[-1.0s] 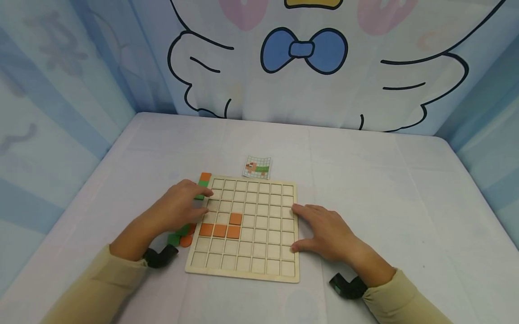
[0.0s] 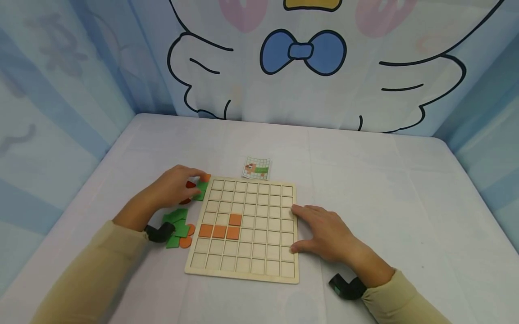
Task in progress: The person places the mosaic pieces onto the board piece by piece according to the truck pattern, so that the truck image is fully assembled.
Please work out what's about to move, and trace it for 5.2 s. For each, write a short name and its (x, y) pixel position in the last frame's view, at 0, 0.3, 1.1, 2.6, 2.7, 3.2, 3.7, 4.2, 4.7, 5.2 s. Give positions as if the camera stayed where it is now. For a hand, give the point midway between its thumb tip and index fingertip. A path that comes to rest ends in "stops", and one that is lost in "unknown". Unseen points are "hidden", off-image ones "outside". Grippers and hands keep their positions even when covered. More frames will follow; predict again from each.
orange square tile: (207, 178) (206, 178) (205, 184) (200, 197) (200, 197) (200, 196) (200, 194) (207, 192) (224, 200) (232, 205)
green rectangular tile: (201, 190) (201, 190) (199, 197) (194, 213) stops
left hand: (206, 183) (208, 183) (207, 189) (202, 194) (202, 194) (202, 193) (200, 192) (208, 190) (227, 199) (234, 203)

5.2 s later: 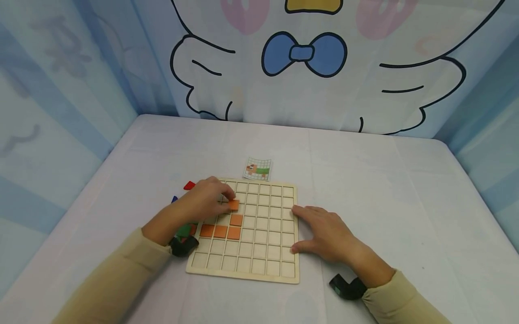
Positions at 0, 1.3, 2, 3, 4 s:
left hand: (235, 203) (236, 206) (238, 210) (212, 187) (191, 199)

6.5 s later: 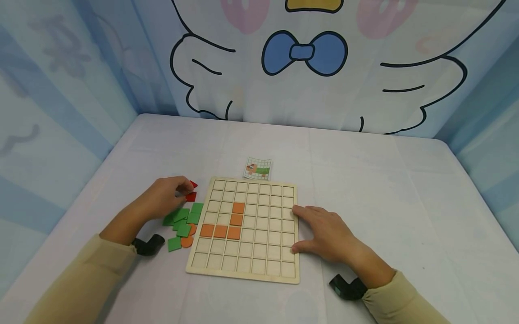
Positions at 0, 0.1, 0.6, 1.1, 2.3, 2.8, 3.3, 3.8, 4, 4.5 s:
red quarter-circle tile: (191, 197) (191, 197) (192, 195) (193, 195) (223, 206) stops
left hand: (192, 195) (194, 195) (196, 196) (198, 194) (228, 206) (228, 205) (229, 206) (220, 195) (211, 190) (196, 187)

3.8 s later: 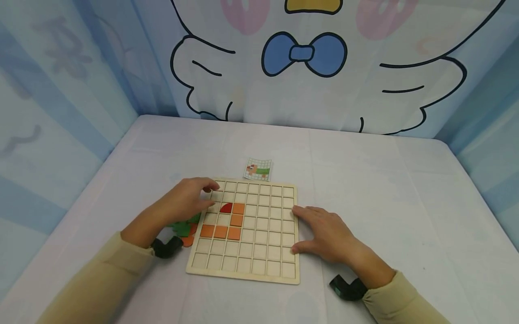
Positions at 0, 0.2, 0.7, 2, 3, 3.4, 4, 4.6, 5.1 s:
left hand: (220, 196) (211, 191) (196, 187) (198, 194) stops

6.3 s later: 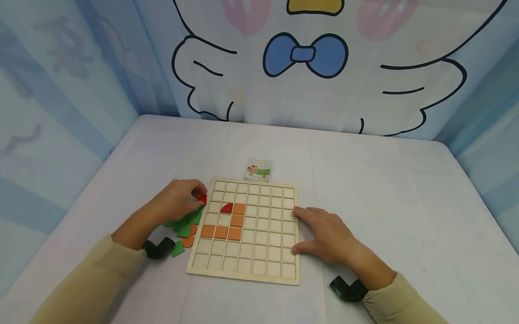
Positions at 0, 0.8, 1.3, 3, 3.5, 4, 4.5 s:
red quarter-circle tile: (202, 199) (210, 216) stops
left hand: (207, 199) (215, 216) (216, 218) (197, 216) (184, 221) (177, 211) (178, 205)

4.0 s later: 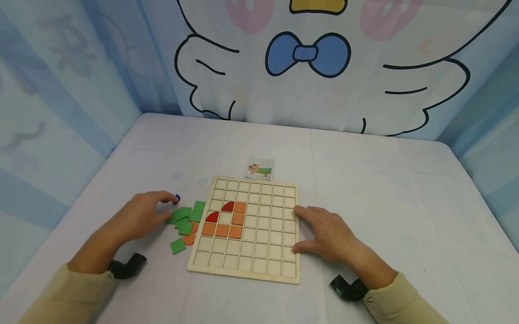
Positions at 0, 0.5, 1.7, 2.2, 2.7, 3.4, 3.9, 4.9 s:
small blue tile: (178, 198) (176, 199) (177, 200) (177, 199) (184, 197) (201, 202) (216, 209) (227, 218)
left hand: (178, 209) (179, 203) (178, 201) (181, 201) (187, 199) (205, 203) (219, 210) (228, 217)

